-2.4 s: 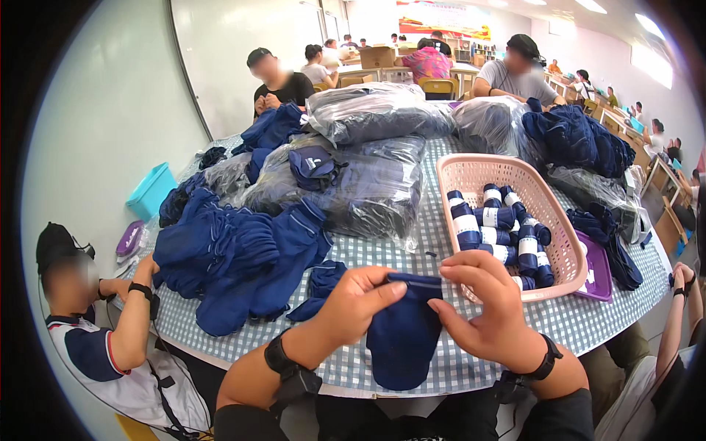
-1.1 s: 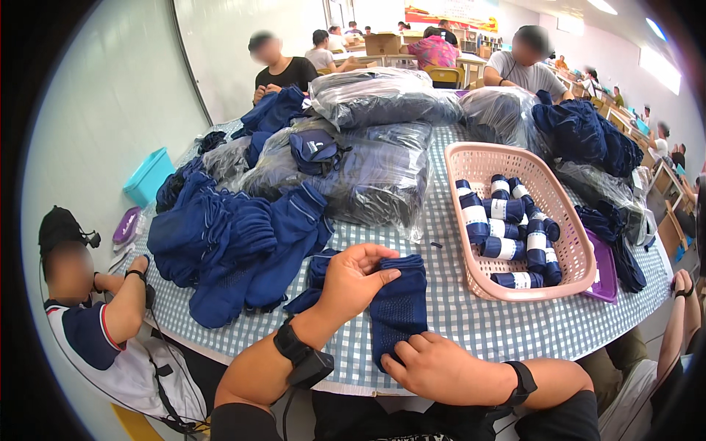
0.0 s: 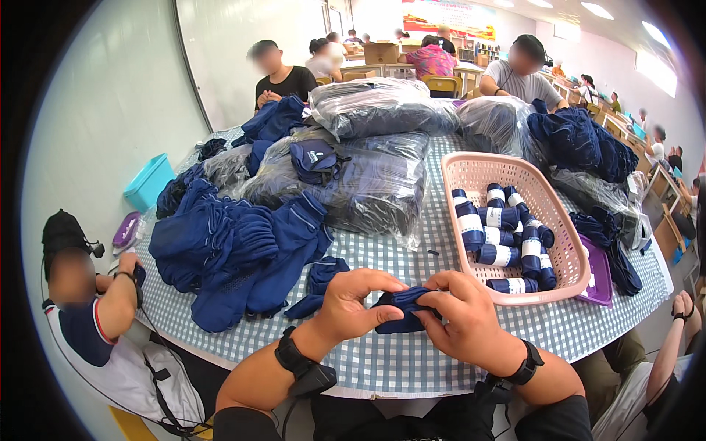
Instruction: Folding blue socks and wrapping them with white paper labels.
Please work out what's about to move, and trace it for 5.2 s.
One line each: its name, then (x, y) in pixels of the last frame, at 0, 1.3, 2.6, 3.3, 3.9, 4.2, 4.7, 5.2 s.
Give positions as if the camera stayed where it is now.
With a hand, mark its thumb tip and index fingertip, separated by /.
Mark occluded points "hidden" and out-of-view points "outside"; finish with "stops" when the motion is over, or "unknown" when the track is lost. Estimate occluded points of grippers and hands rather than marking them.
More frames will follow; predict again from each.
pair of blue socks: (404, 309) (379, 296) (385, 338) (376, 338) (366, 336) (362, 338) (394, 265) (409, 315)
navy eye mask: (314, 158) (314, 158) (314, 158) (407, 291) (416, 320) (416, 314) (424, 308) (428, 295)
left hand: (400, 319)/(401, 285) (387, 262)/(393, 256) (411, 326)/(419, 319) (402, 322)/(410, 318) (384, 314)/(392, 311) (376, 318)/(387, 313) (380, 280)/(371, 256) (387, 342)/(410, 319)
right hand: (422, 315)/(424, 302) (387, 286)/(396, 266) (337, 203)/(340, 174) (417, 174)/(425, 160) (403, 327)/(406, 291) (424, 361)/(438, 332) (429, 370)/(426, 345) (432, 362)/(436, 350)

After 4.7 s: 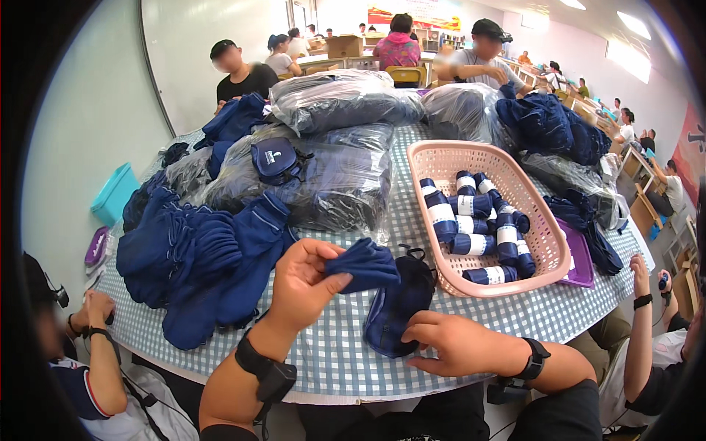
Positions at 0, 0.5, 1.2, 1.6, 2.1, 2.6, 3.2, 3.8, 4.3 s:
pair of blue socks: (363, 266) (382, 321) (330, 290) stops
navy eye mask: (399, 306) (401, 293) (390, 317) (391, 336) (393, 354) (392, 325) (393, 337) (390, 328) (392, 326)
left hand: (350, 281)/(337, 257) (364, 344)/(386, 319) (370, 343)/(367, 308) (375, 374)/(376, 349) (379, 386)/(381, 363) (381, 354)/(382, 332) (376, 350)/(391, 330) (377, 345)/(388, 322) (375, 343)/(384, 316)
right hand: (412, 369)/(406, 343) (413, 360)/(416, 347) (417, 362)/(412, 350) (424, 341)/(419, 327) (414, 334)/(398, 305) (408, 355)/(394, 337) (413, 351)/(411, 303) (411, 350)/(406, 331) (411, 375)/(404, 366)

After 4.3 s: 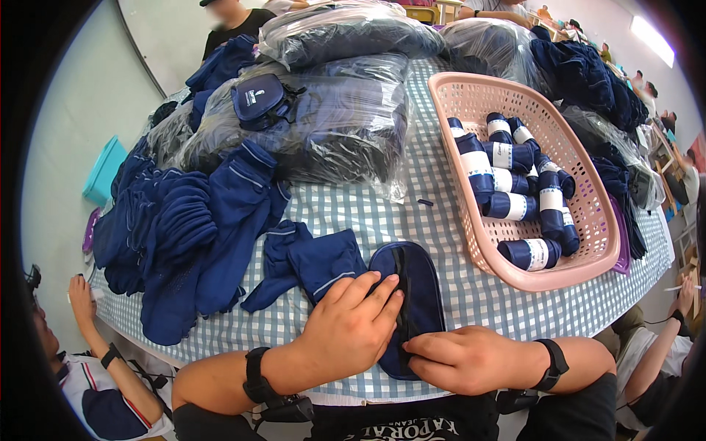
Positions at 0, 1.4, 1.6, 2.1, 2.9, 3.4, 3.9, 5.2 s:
pair of blue socks: (327, 262) (327, 262) (327, 262) (327, 262) (327, 262) (330, 267) (330, 271) (334, 277)
navy eye mask: (408, 309) (412, 308) (412, 308) (410, 301) (407, 289) (405, 289) (406, 286) (414, 276)
left hand: (386, 327)/(398, 295) (393, 344)/(410, 316) (391, 344)/(407, 317) (394, 342)/(409, 321) (381, 326)/(391, 301) (337, 306)/(340, 268) (347, 309)/(341, 279) (353, 320)/(355, 299)
right hand: (429, 372)/(420, 362) outside (428, 437)/(438, 423) (422, 362)/(424, 349) (426, 364)/(415, 349) (428, 361)/(416, 346) (431, 362)/(419, 342) (434, 351)/(425, 330)

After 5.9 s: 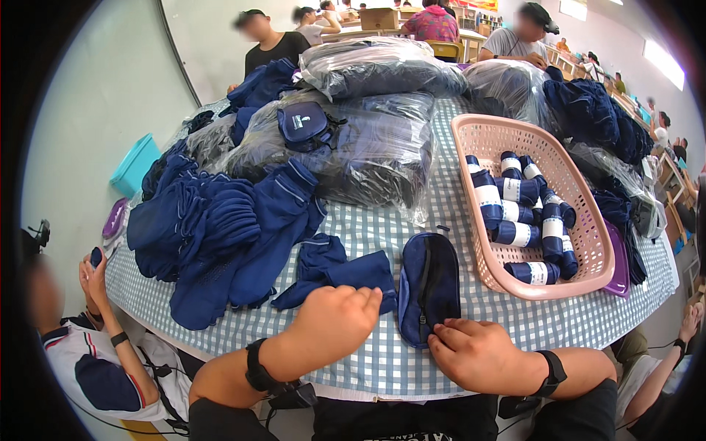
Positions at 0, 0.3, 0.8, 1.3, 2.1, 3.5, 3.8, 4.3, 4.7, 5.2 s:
pair of blue socks: (361, 277) (379, 238) (416, 294) (413, 290) (420, 289) (422, 288) (423, 285) (420, 287) stops
navy eye mask: (429, 289) (428, 291) (427, 270) (426, 266) (419, 256) (421, 254) stops
left hand: (362, 313)/(372, 292) (352, 282)/(359, 252) (405, 340)/(420, 318) (398, 333)/(413, 310) (401, 332)/(405, 322) (403, 335)/(410, 320) (395, 329)/(409, 316) (397, 331)/(405, 322) (396, 336)/(398, 326) (389, 338)/(405, 322)
right hand: (444, 355)/(435, 338) (444, 357)/(434, 339) (441, 361)/(437, 349) (446, 356)/(451, 348) (448, 358)/(440, 345) (442, 345)/(428, 320) (440, 340)/(430, 317) (434, 336)/(430, 324) (425, 341)/(433, 333) (426, 340)/(421, 321)

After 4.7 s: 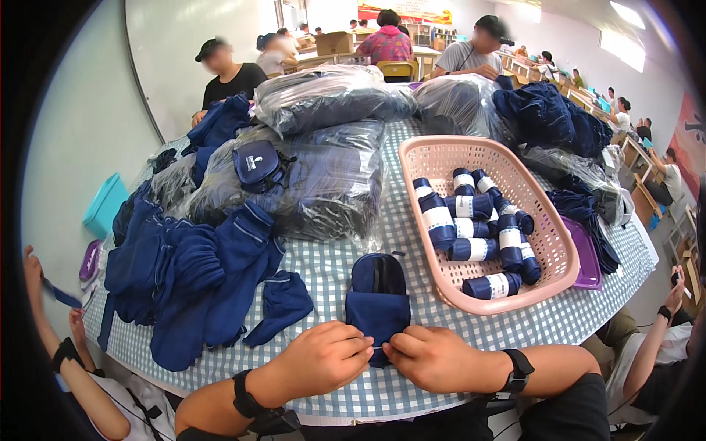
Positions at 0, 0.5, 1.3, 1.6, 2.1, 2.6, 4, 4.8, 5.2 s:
pair of blue socks: (377, 320) (375, 317) (375, 326) (376, 326) (381, 336) (382, 334) (381, 340) (385, 342) (383, 349)
navy eye mask: (377, 278) (378, 277) (369, 291) (372, 292) (377, 302) (377, 302) (376, 309) (379, 313) (380, 323)
left hand: (365, 362)/(366, 352) (360, 364)/(372, 348) (376, 369)/(379, 355) (376, 371)/(379, 351) (378, 376)/(375, 360) (370, 352)/(363, 357) (372, 373)/(372, 353) (371, 354)/(370, 347) (370, 357)/(361, 361)
right hand: (395, 363)/(401, 355) (396, 362)/(388, 345) (395, 369)/(395, 353) (393, 367)/(394, 351) (394, 370)/(397, 356) (397, 351)/(408, 350) (401, 370)/(394, 349) (401, 367)/(399, 346) (395, 371)/(401, 349)

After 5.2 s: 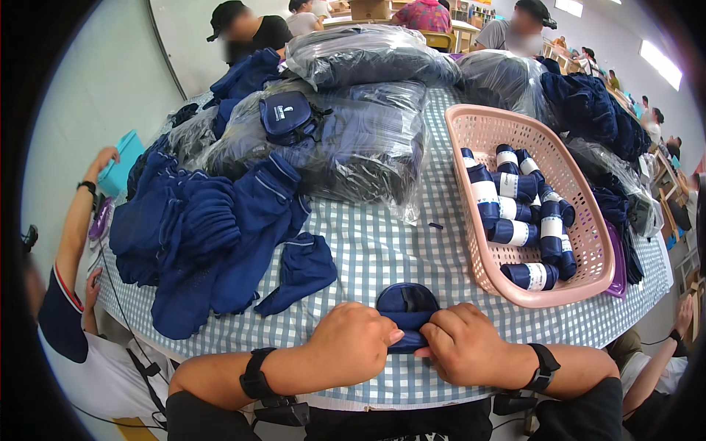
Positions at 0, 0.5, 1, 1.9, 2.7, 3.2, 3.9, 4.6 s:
pair of blue socks: (406, 330) (406, 329) (408, 330) (406, 348) (410, 348) (411, 346) (410, 349) (411, 336)
navy eye mask: (407, 301) (406, 303) (410, 308) (405, 329) (407, 335) stops
left hand: (391, 337)/(380, 341) (396, 362)/(394, 340) (398, 353)/(397, 331) (391, 367)/(385, 346) (401, 354)/(373, 353) (401, 365)/(393, 329) (393, 373)/(398, 355) (394, 348)/(395, 331)
right hand: (417, 355)/(426, 332) (415, 351)/(425, 334) (415, 347)/(430, 337) (415, 370)/(423, 346) (415, 353)/(428, 344) (416, 353)/(425, 341) (416, 353)/(426, 341) (414, 362)/(425, 329)

